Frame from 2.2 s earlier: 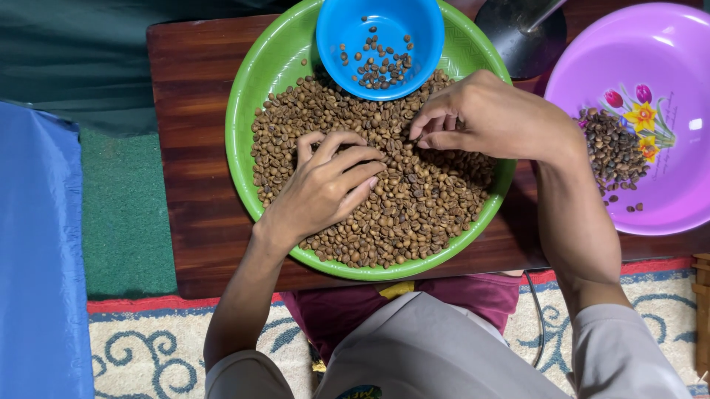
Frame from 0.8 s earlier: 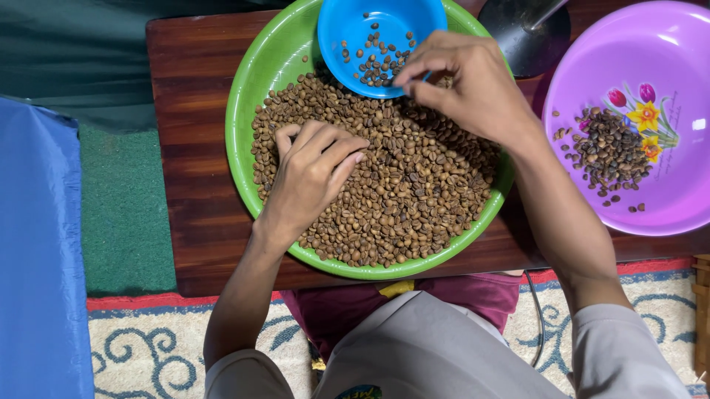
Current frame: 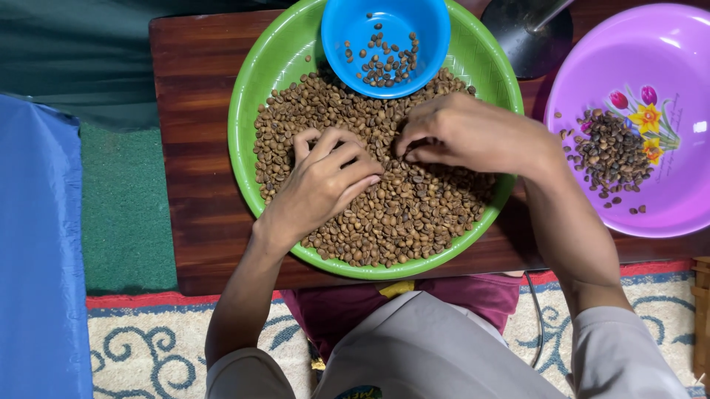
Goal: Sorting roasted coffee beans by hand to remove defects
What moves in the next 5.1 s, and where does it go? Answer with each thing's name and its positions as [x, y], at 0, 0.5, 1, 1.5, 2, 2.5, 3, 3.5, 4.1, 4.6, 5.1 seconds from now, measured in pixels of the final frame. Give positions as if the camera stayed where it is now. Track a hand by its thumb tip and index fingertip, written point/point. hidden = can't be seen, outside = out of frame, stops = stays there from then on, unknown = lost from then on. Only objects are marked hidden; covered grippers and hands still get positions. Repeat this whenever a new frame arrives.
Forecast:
roasted coffee bean: hidden hidden hidden [402, 138] [400, 58] [402, 58] [401, 60] hidden hidden hidden hidden
left hand: [378, 176]/[379, 173] [362, 164]/[364, 156] [365, 168]/[363, 152] [366, 169]/[364, 150] [389, 172]/[396, 153] [383, 166]/[387, 146] [389, 160]/[389, 152] [378, 84]/[380, 75] [366, 92]/[370, 68] [332, 167]/[333, 140] [330, 168]/[339, 156]
right hand: [404, 162]/[401, 154] [415, 150]/[405, 149] [387, 176]/[385, 159] [405, 140]/[400, 137] [405, 58]/[399, 56] [407, 59]/[400, 54] [405, 59]/[397, 55] [407, 167]/[392, 155] [423, 132]/[417, 131] [404, 168]/[381, 144] [368, 173]/[364, 156]

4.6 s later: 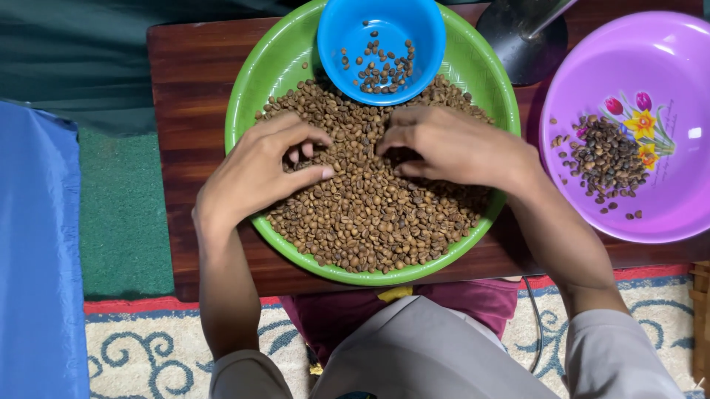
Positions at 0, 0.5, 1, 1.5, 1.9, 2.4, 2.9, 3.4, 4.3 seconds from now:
left hand: [330, 174]/[331, 147] [329, 175]/[338, 163] [347, 212]/[352, 183] [347, 197]/[349, 178] [355, 204]/[360, 185] [356, 197]/[358, 186] [355, 197]/[357, 186] [349, 195]/[350, 182] [355, 147]/[363, 126]
right hand: [402, 174]/[380, 151] [366, 181]/[363, 163] [383, 166]/[375, 163] [383, 216]/[376, 208] [396, 163]/[390, 161] [407, 212]/[397, 194] [397, 190]/[389, 184] [401, 166]/[391, 162] [399, 90]/[402, 90]

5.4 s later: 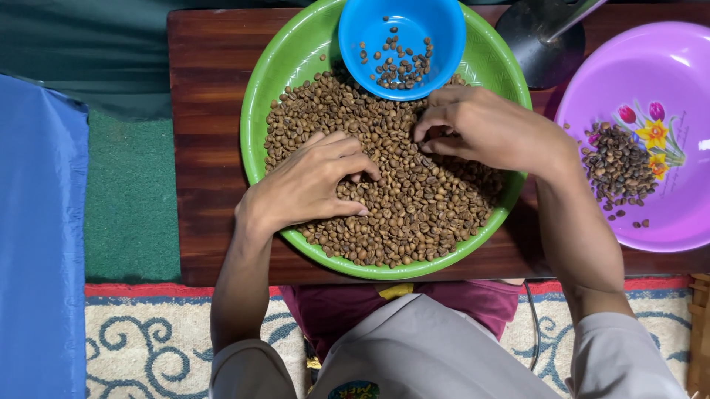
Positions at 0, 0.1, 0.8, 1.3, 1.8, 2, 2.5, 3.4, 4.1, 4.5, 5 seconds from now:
roasted coffee bean: [420, 144] [419, 143] [418, 145] [418, 138] [418, 70] hidden hidden hidden hidden hidden hidden
left hand: [367, 214]/[371, 180] [367, 212]/[370, 180] [368, 212]/[372, 178] [368, 209]/[372, 177] [355, 135]/[354, 116] [347, 140]/[347, 119] [345, 140]/[353, 132] [348, 149]/[356, 140] [348, 154]/[358, 142] stops
right hand: [427, 151]/[418, 136] [424, 149]/[420, 137] [425, 150]/[419, 141] [421, 135]/[422, 138] [426, 67]/[421, 64] [393, 135]/[391, 126] [401, 171]/[392, 161] [402, 140]/[395, 142] [424, 138]/[388, 135] [418, 141]/[386, 134] [404, 138]/[389, 125]

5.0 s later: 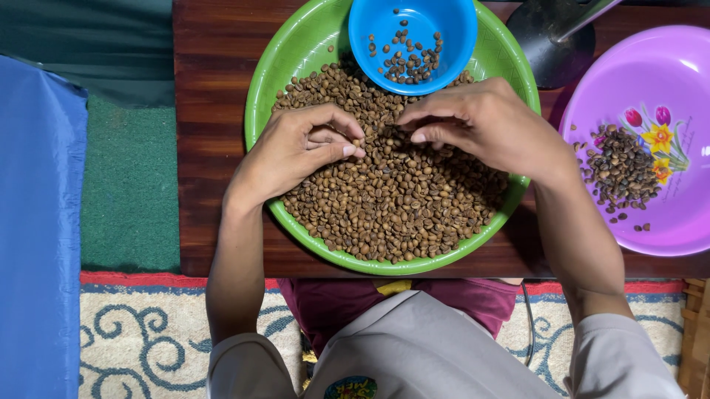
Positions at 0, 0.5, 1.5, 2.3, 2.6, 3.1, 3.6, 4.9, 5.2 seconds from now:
roasted coffee bean: [357, 143] [358, 143] [352, 123] [348, 124] hidden hidden hidden hidden hidden
left hand: [352, 151]/[363, 136] [356, 149]/[361, 138] [349, 125]/[360, 116] [345, 129]/[351, 119] [352, 152]/[355, 135] [358, 179]/[364, 161] [357, 174]/[364, 162] [363, 151]/[370, 131] [364, 150]/[373, 128]
right hand: [413, 134]/[398, 120] [409, 185]/[401, 173] [432, 98]/[432, 100] [419, 104]/[415, 102] [392, 183]/[386, 164] [395, 175]/[381, 159] [390, 160]/[393, 145] [405, 146]/[397, 134] [402, 145]/[391, 137]

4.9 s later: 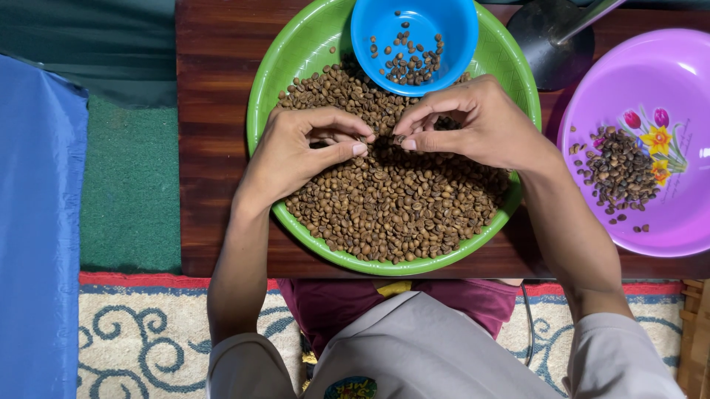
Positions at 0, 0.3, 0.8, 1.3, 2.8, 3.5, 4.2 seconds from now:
roasted coffee bean: [398, 140] [399, 141] [426, 112] [430, 117] hidden hidden hidden
left hand: [365, 151]/[373, 132] [367, 151]/[375, 129] [372, 104]/[379, 94] [395, 54]/[404, 39] [395, 124]/[397, 116] [403, 141]/[409, 116] [399, 150]/[406, 135]
right hand: [407, 146]/[399, 134] [405, 145]/[394, 137] [430, 117]/[424, 112] [434, 123]/[424, 112] [428, 133]/[421, 127] [441, 57]/[438, 50] [431, 149]/[416, 138]

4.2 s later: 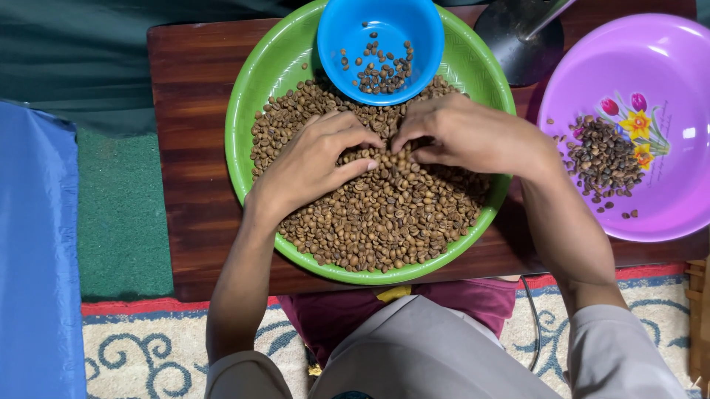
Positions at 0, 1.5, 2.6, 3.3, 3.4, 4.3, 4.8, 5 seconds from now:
left hand: [376, 162]/[383, 146] [366, 153]/[377, 143] [380, 174]/[387, 158] [373, 165]/[384, 153] [371, 163]/[382, 151] [310, 179]/[317, 156] [320, 167]/[332, 143] [287, 145]/[295, 119]
right hand: [408, 158]/[392, 148] [425, 143]/[419, 139] [425, 153]/[399, 146] [427, 130]/[392, 113] [428, 139]/[394, 114] [344, 181]/[334, 163] [349, 170]/[346, 147] [347, 169]/[339, 154]

